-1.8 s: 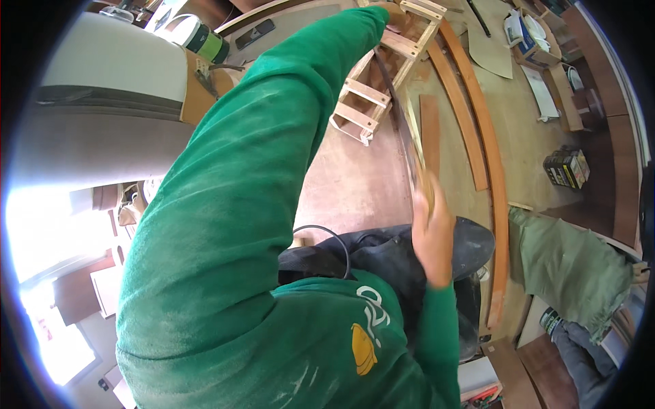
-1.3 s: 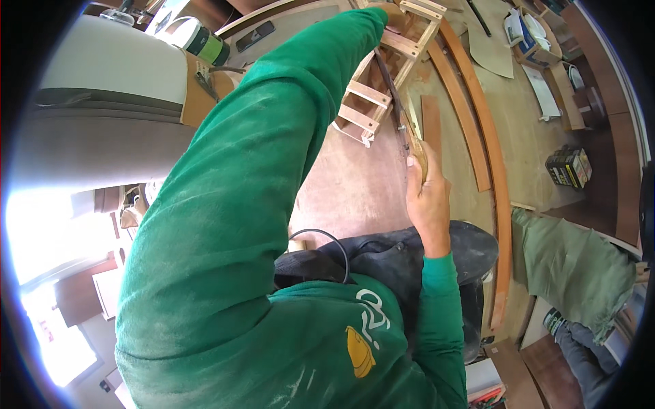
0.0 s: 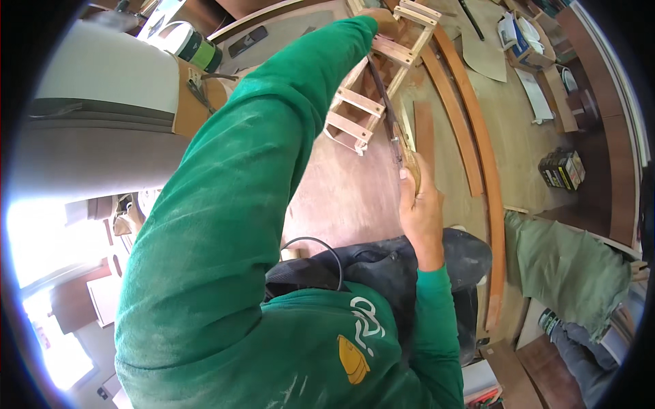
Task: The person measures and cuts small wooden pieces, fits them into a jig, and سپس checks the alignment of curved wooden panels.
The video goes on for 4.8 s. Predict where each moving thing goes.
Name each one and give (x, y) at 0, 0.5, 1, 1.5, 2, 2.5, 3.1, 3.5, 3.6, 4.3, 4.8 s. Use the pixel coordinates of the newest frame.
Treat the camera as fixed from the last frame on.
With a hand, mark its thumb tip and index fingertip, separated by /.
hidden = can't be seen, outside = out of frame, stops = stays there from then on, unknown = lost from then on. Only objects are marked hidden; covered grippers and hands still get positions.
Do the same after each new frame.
hand saw with wooden handle: (390, 110) (398, 115) (406, 162) (411, 188) (399, 160) (387, 108) (386, 108) (396, 135) (383, 96) (396, 116) (384, 102)
left hand: (393, 30)/(386, 25) (402, 38)/(396, 31) (410, 30)/(393, 28) (395, 29)/(388, 23) (392, 28)/(383, 22) (397, 29)/(388, 23) (399, 28)/(388, 21) (403, 29)/(391, 21) stops
right hand: (408, 180)/(415, 160) (413, 178)/(422, 156) (419, 243)/(428, 220) (424, 279)/(435, 255) (416, 248)/(425, 226) (405, 168)/(411, 147) (403, 169)/(410, 149) (411, 197)/(421, 176) (401, 152)/(408, 137) (404, 181)/(413, 161) (399, 160)/(409, 140)

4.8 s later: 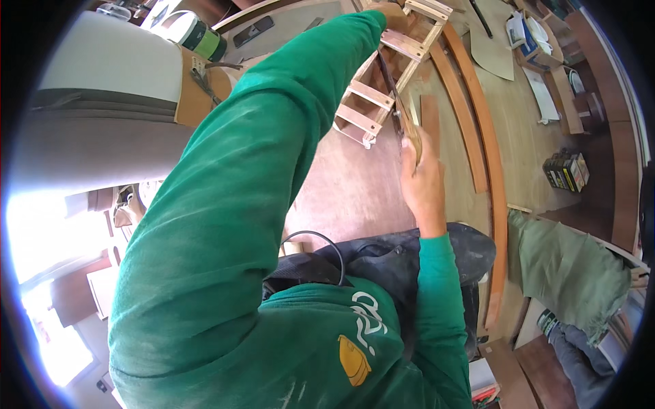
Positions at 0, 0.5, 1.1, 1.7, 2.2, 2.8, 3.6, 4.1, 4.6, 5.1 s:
hand saw with wooden handle: (394, 95) (405, 125) (408, 133) (404, 134) (410, 163) (410, 154) (392, 99) (387, 134) (396, 113) (395, 104)
wooden miter box jig: (392, 70) (396, 73) (397, 76) (395, 75) (389, 73) (392, 74) (391, 71) (366, 65) (390, 74) (388, 73)
left hand: (415, 20)/(404, 14) (415, 21)/(403, 14) (409, 28)/(399, 22) (412, 26)/(399, 21) (410, 24)/(405, 19) (411, 24)/(407, 18) (413, 18)/(396, 16) (398, 19)/(384, 15) (405, 24)/(400, 18) (408, 22)/(404, 14)
right hand: (408, 154)/(419, 134) (419, 196)/(428, 174) (420, 199)/(431, 179) (422, 199)/(430, 179) (425, 253)/(435, 230) (426, 238)/(434, 219) (405, 152)/(413, 134) (408, 207)/(418, 191) (406, 169)/(415, 156) (401, 150)/(408, 142)

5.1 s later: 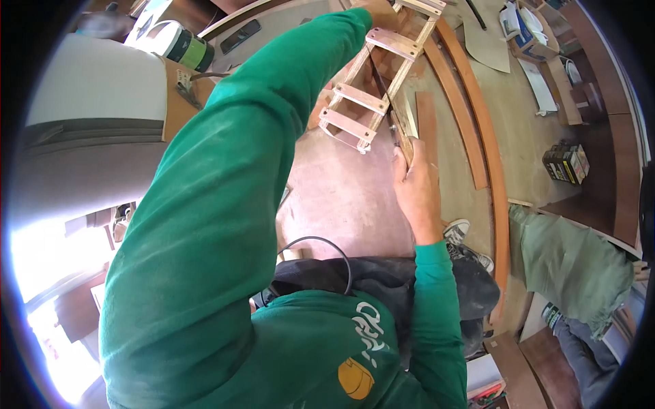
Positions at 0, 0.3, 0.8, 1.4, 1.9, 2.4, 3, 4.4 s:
hand saw with wooden handle: (390, 105) (408, 159) (408, 167) (408, 154) (407, 160) (401, 152) (397, 129) (386, 113)
left hand: (400, 17)/(396, 9) (406, 20)/(403, 11) (404, 23)/(399, 18) (403, 21)/(399, 11) (410, 17)/(402, 16) (405, 15)/(388, 16) (414, 19)/(397, 17) (404, 16)/(393, 13)
right hand: (398, 153)/(405, 145) (417, 229)/(427, 214) (418, 235)/(428, 219) (415, 219)/(424, 206) (419, 228)/(427, 214) (412, 220)/(422, 205) (408, 183)/(414, 172) (402, 172)/(409, 163)

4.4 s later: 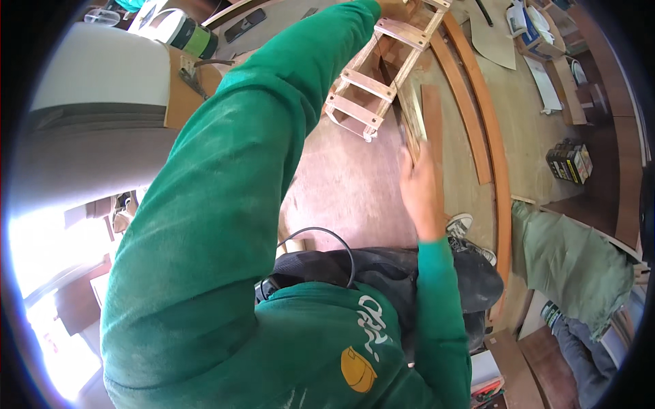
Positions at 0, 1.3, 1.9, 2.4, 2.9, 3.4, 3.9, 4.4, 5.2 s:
hand saw with wooden handle: (395, 104) (386, 91) (422, 170) (491, 289) (399, 262) (406, 247) (396, 239) (397, 239) (397, 218)
wooden miter box jig: (389, 59) (379, 50) (400, 56) (374, 39) (391, 56) (396, 54) (389, 55) (376, 48) (391, 63)
long orange-brown wooden plank: hidden (405, 8) outside outside outside outside outside outside outside
left hand: (414, 10)/(403, 7) (405, 14)/(393, 9) (403, 18)/(400, 13) (392, 8)/(381, 8) (425, 17)/outside (378, 62)/(384, 63) (376, 69)/(382, 70) (356, 59)/(357, 55) (336, 102)/(349, 75)
right hand: (410, 164)/(416, 155) (408, 154)/(416, 148) (440, 258)/(449, 247) (458, 396)/(463, 381) (476, 363)/(471, 352) (492, 283)/(503, 278) (490, 287)/(495, 280) (480, 297)/(488, 280) (510, 258)/(513, 242)

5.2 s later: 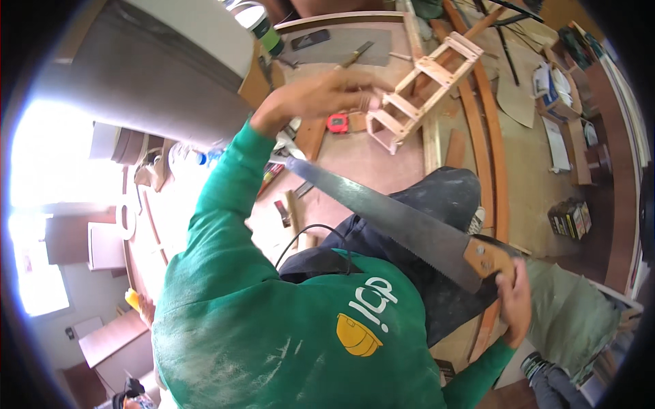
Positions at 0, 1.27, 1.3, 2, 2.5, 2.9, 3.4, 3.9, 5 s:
hand saw with wooden handle: (404, 225) (360, 169) stops
wooden miter box jig: (423, 92) (430, 88) (430, 87) (368, 130) (329, 168) (342, 178) (345, 187) (335, 192) (332, 184)
long orange-brown wooden plank: (472, 34) (472, 34) (472, 34) (440, 54) (409, 86) (420, 92) (441, 93) (446, 126) (432, 142)
left hand: (379, 110)/(391, 96) (409, 105)/(391, 76) (410, 104)/(393, 76) (333, 157)/(335, 136) (293, 198)/(293, 178) (322, 210)/(318, 164) (312, 231)/(310, 180) (295, 225)/(308, 174) (277, 220)/(298, 169)
right hand: (500, 275)/(505, 263) (486, 72)/(493, 82) (488, 67)/(497, 76) (459, 62)/(460, 78) (411, 65)/(414, 77) (426, 76)/(427, 80) (437, 88)/(427, 90) (481, 93)/(469, 98) (487, 90)/(481, 98)

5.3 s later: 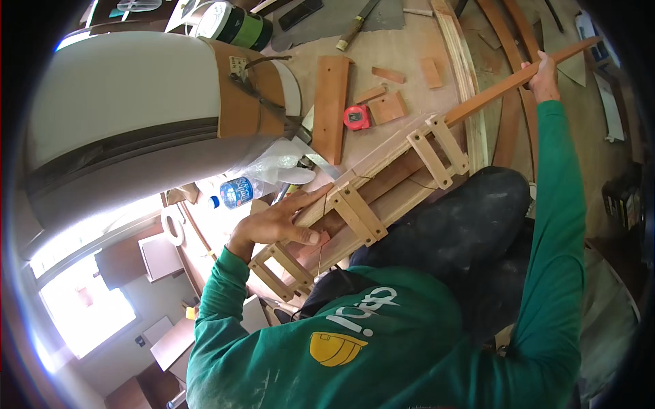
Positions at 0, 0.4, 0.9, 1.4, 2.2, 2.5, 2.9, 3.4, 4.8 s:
wooden miter box jig: (358, 210) (358, 208) (322, 207) (345, 198) (341, 152) (352, 179) (339, 193) (360, 145) (361, 146)
long orange-brown wooden plank: (477, 103) (524, 97) (517, 94) (543, 121) stops
short cut wooden piece: (315, 245) (311, 232) (291, 253) hidden hidden hidden (568, 118) (585, 181) (548, 214)
left hand: (318, 245)/(327, 189) (311, 241)/(328, 191) (282, 260)/(293, 217) (307, 250)/(311, 188) (322, 255)/(327, 157) (320, 251)/(313, 166) (324, 222)/(311, 159) (344, 167)/(347, 130) (547, 231)/(553, 204)
right hand: (539, 49)/(534, 57) (569, 65)/(559, 67) (555, 86)/(545, 81) (475, 105)/(456, 97) (480, 113)/(466, 104) (488, 113)/(483, 101) (594, 137)/(591, 128) (607, 213)/(602, 197) (588, 192)/(581, 183)

